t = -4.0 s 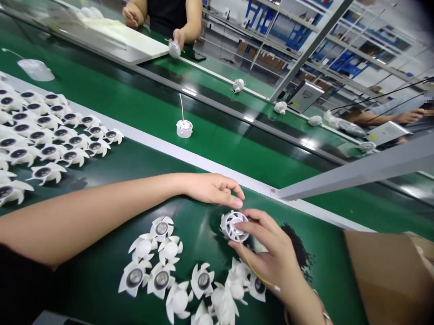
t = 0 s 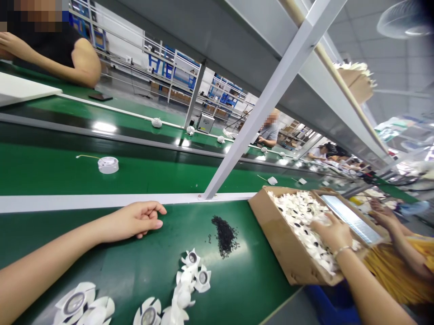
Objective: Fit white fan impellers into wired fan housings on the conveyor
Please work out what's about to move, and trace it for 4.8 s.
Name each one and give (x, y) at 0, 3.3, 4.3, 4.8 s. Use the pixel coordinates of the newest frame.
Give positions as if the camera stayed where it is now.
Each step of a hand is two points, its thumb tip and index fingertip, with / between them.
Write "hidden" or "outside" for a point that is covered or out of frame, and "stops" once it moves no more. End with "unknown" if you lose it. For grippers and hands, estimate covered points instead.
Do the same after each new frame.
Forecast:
handful of white impellers: (320, 222) (142, 257) stops
right hand: (312, 219)/(325, 215) (292, 220)/(294, 221) unknown

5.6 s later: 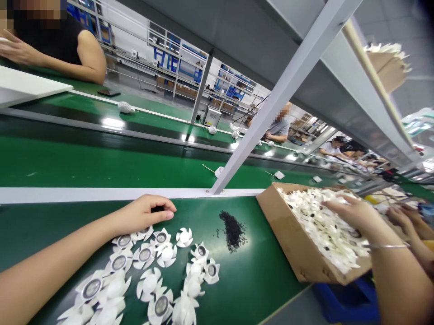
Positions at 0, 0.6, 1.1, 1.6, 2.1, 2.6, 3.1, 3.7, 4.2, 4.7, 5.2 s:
white wired fan housing: (219, 172) (219, 172) (219, 172) (219, 172) (219, 172) (219, 172) (219, 172) (219, 172) (192, 187) (178, 206) (183, 188)
handful of white impellers: (292, 220) (197, 217) (161, 229) (177, 240) (177, 240) hidden hidden hidden hidden hidden hidden
white fan impeller: hidden hidden hidden (146, 208) (174, 208) (170, 201) (166, 203) (167, 204) (168, 205) (170, 206) hidden
left hand: (175, 215)/(175, 215) (169, 200)/(177, 198) (163, 194)/(173, 205) (154, 225)/(166, 210) (177, 213)/(181, 213) (166, 211)/(172, 202) (164, 215)/(166, 198) (165, 216)/(168, 200) (167, 195)/(170, 186) (172, 199)/(171, 193) (137, 219)/(157, 201)

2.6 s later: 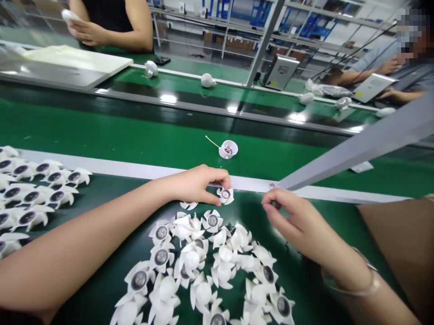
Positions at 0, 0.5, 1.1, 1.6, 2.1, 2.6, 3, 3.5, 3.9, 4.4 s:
white wired fan housing: (229, 149) (229, 149) (229, 149) (261, 177) (226, 195) (248, 172) (99, 147) stops
white fan impeller: hidden hidden hidden (188, 204) (188, 204) (190, 202) (208, 192) (217, 196) (219, 201) (216, 201)
left hand: (220, 206)/(228, 195) (217, 208)/(220, 188) (219, 210)/(222, 190) (222, 186)/(226, 174) (228, 192)/(225, 182) (189, 210)/(208, 190) (217, 198)/(212, 191) (225, 201)/(217, 195) (217, 212)/(223, 196) (213, 207)/(219, 198)
right hand: (268, 206)/(266, 211) (227, 197)/(226, 200) (189, 155)/(196, 124) (253, 178)/(256, 168) (228, 208)/(226, 200) (257, 190)/(257, 162) (315, 231)/(311, 213) (305, 250)/(303, 232) (265, 212)/(274, 202) (224, 202)/(224, 192)

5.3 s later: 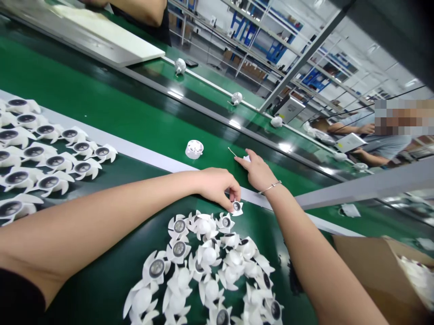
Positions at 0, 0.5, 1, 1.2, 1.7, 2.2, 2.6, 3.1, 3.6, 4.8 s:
white wired fan housing: (247, 160) (252, 199) (248, 205) (252, 210) (271, 172) stops
white fan impeller: (236, 207) (239, 203) (242, 207) (244, 210) hidden hidden hidden hidden hidden hidden
left hand: (234, 212)/(238, 203) (250, 184)/(242, 185) (247, 198)/(241, 194) (248, 200)/(240, 190) (237, 218)/(241, 200) (238, 214)/(240, 199) stops
right hand: (252, 169)/(238, 158) (248, 212)/(252, 203) (243, 211)/(242, 205) (244, 213)/(243, 206) (303, 264)/(307, 242) (281, 272)/(298, 249) (278, 271)/(301, 248) (279, 270)/(305, 250) (275, 273)/(290, 247) (276, 272)/(292, 247)

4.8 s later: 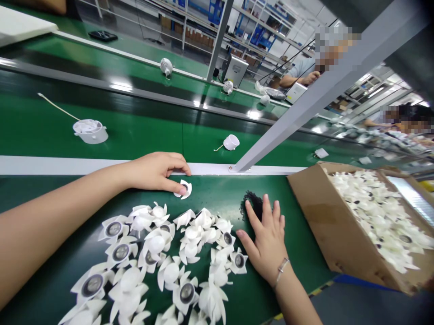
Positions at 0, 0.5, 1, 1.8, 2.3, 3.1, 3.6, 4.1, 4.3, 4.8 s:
white wired fan housing: (231, 142) (231, 142) (231, 142) (231, 142) (231, 142) (197, 145) (175, 184) (193, 179) (211, 148) (211, 148)
white fan impeller: hidden hidden hidden hidden hidden hidden hidden hidden (187, 236) (192, 183)
left hand: (186, 193)/(189, 178) (186, 192)/(189, 178) (186, 189)/(187, 179) (180, 197)/(185, 185) (180, 199)/(185, 183) (177, 195)/(192, 175) (182, 179)/(188, 170) (189, 192)/(180, 185) (187, 233)/(190, 206) (187, 188)/(193, 188)
right hand: (240, 228)/(247, 202) (264, 220)/(261, 215) (252, 210)/(249, 209) (186, 185)/(183, 185) (189, 193)/(179, 190) (188, 152)/(193, 136) (187, 192)/(180, 188) (204, 188)/(196, 181) (235, 180)/(233, 177) (254, 198)/(253, 205)

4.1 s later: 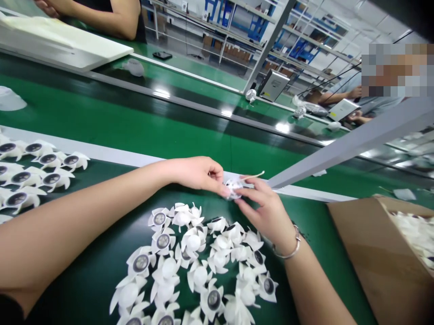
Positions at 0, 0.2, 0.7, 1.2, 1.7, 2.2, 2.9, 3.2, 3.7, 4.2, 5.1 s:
white wired fan housing: (234, 187) (255, 161) stops
white wired fan housing: (319, 172) (319, 172) (319, 172) (319, 172) (319, 172) (319, 172) (319, 172) (253, 155) (246, 181) (227, 198) (240, 160)
white fan impeller: hidden (223, 241) (228, 190) (227, 196) (228, 201) (226, 200) (227, 202) (226, 202) (223, 200) (227, 201) hidden
left hand: (229, 198)/(217, 190) (225, 238)/(225, 212) (224, 194)/(228, 195) (220, 197)/(229, 197) (225, 208)/(230, 198) (223, 207)/(228, 200) (224, 207)/(228, 200) (221, 208)/(229, 199) (229, 188)/(228, 187) (230, 194)/(229, 189) (235, 240)/(230, 231)
right hand: (240, 197)/(233, 189) (271, 195)/(268, 192) (289, 218)/(287, 225) (286, 218)/(283, 228) (260, 205)/(259, 209) (230, 201)/(229, 204) (233, 209)/(228, 207) (256, 168)/(256, 151) (242, 185)/(249, 179) (232, 207)/(226, 201) (285, 211)/(277, 196)

